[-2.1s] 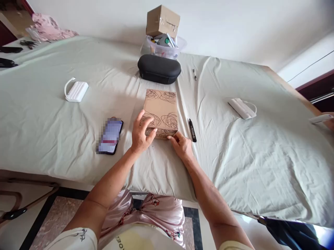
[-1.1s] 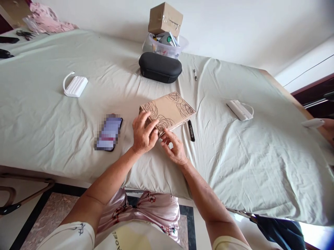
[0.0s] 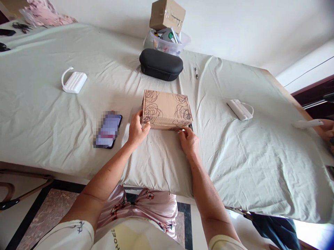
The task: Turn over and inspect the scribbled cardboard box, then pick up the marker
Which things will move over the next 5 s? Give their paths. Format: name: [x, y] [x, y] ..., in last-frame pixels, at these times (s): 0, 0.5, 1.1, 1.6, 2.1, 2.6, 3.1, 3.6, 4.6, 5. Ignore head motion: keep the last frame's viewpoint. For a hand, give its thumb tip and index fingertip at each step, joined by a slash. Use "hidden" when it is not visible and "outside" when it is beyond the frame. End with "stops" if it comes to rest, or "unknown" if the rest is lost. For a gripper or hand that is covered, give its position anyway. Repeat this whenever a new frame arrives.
scribbled cardboard box: [167, 110] [169, 110] [171, 117] [172, 113] [175, 112] [174, 113] [173, 110] [172, 108] [167, 111] [167, 112]
left hand: [146, 122]/[143, 110] [148, 118]/[143, 112] [148, 122]/[145, 109] [156, 125]/[161, 118] [159, 128]/[168, 120] [157, 127]/[162, 118] [149, 125]/[148, 116] [149, 121]/[145, 114] [163, 131]/[169, 124] [156, 127]/[163, 121]
right hand: [180, 130]/[179, 129] [182, 129]/[183, 130] [193, 132]/[193, 127] [172, 135]/[177, 119] [168, 135]/[176, 119] [196, 126]/[197, 122] [182, 131]/[183, 132] [185, 129]/[185, 130] [171, 132]/[169, 122] [179, 131]/[175, 123]

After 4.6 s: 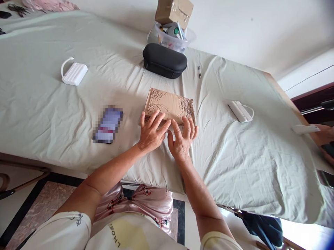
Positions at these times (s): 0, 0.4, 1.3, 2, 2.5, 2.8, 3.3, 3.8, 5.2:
scribbled cardboard box: [169, 108] [169, 110] [169, 109] [169, 108] [168, 106] [163, 102] [163, 101] [161, 98] [167, 95]
left hand: [164, 129]/[171, 122] [157, 124]/[165, 119] [151, 116]/[145, 110] [151, 119]/[146, 114] [148, 114]/[144, 110] [143, 113]/[142, 106] [144, 112]/[138, 99] [136, 111]/[137, 99] [164, 131]/[142, 106]
right hand: [172, 130]/[171, 120] [180, 130]/[176, 122] [184, 126]/[185, 128] [180, 128]/[184, 129] [181, 128]/[194, 117] [183, 128]/[186, 117] [184, 127]/[184, 119] [182, 128]/[181, 120] [164, 136]/[163, 126]

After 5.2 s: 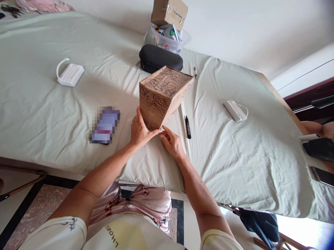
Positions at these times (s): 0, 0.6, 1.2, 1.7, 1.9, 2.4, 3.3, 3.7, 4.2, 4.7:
scribbled cardboard box: [163, 95] [170, 106] [171, 117] [166, 110] [167, 111] [162, 113] [161, 114] [160, 109] [162, 110] [161, 106]
left hand: [162, 130]/[139, 106] [151, 125]/[146, 103] [150, 127]/[150, 105] [153, 128]/[146, 103] [153, 130]/[136, 96] [145, 120]/[141, 105] [144, 116]/[144, 103] [168, 141]/[161, 115] [168, 142]/[162, 116] [160, 130]/[159, 110]
right hand: [161, 135]/[160, 126] [190, 131]/[191, 117] [200, 125]/[196, 118] [189, 123]/[186, 130] [185, 123]/[181, 131] [181, 128]/[181, 131] [177, 139]/[179, 128] [169, 139]/[166, 128] [183, 128]/[191, 116] [173, 129]/[173, 135]

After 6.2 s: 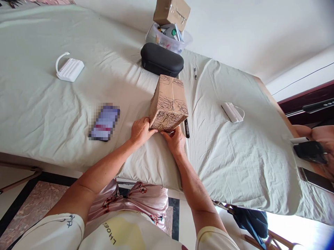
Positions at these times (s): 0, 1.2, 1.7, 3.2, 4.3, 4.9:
left hand: [155, 130]/[150, 125] [148, 128]/[150, 127] [150, 127]/[152, 127] [163, 125]/[151, 119] [145, 126]/[144, 123] [158, 126]/[146, 121]
right hand: [161, 130]/[171, 133] [178, 126]/[177, 128] [190, 127]/[190, 122] [173, 128]/[178, 123] [169, 131]/[172, 132] [164, 128]/[177, 124]

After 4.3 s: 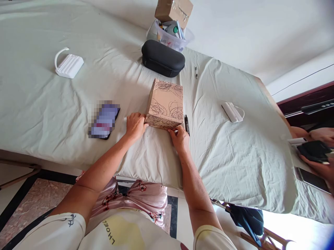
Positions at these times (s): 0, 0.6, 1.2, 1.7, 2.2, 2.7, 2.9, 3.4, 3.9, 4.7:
left hand: [146, 124]/[145, 122] [158, 125]/[147, 120] [152, 121]/[146, 120] [148, 122]/[146, 123] [147, 122]/[145, 122] [143, 111]/[140, 107] [156, 120]/[153, 107] [161, 122]/[155, 114] [156, 122]/[158, 115] [145, 118]/[150, 114]
right hand: [170, 129]/[172, 131] [164, 127]/[178, 123] [173, 127]/[176, 122] [174, 128]/[174, 126] [173, 128]/[174, 129] [164, 131]/[163, 132] [174, 127]/[174, 121] [164, 132]/[163, 121] [164, 128]/[167, 116] [187, 124]/[189, 116]

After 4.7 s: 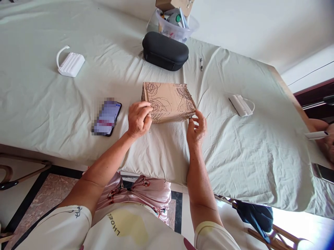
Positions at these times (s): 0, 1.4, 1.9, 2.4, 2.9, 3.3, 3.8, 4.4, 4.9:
scribbled cardboard box: [168, 102] [171, 103] [172, 101] [172, 98] [171, 98] [171, 97] [167, 95] [176, 93] [175, 90]
left hand: [147, 114]/[152, 110] [150, 111]/[141, 96] [151, 111]/[152, 102] [159, 115]/[165, 102] [162, 114]/[165, 100] [162, 117]/[162, 102] [156, 112]/[154, 98] [153, 111]/[146, 97] [150, 112]/[143, 99]
right hand: [190, 119]/[193, 110] [189, 121]/[199, 114] [194, 122]/[194, 116] [174, 121]/[180, 107] [176, 119]/[180, 106] [183, 120]/[197, 106] [174, 123]/[180, 111] [197, 124]/[209, 110] [187, 125]/[207, 109]

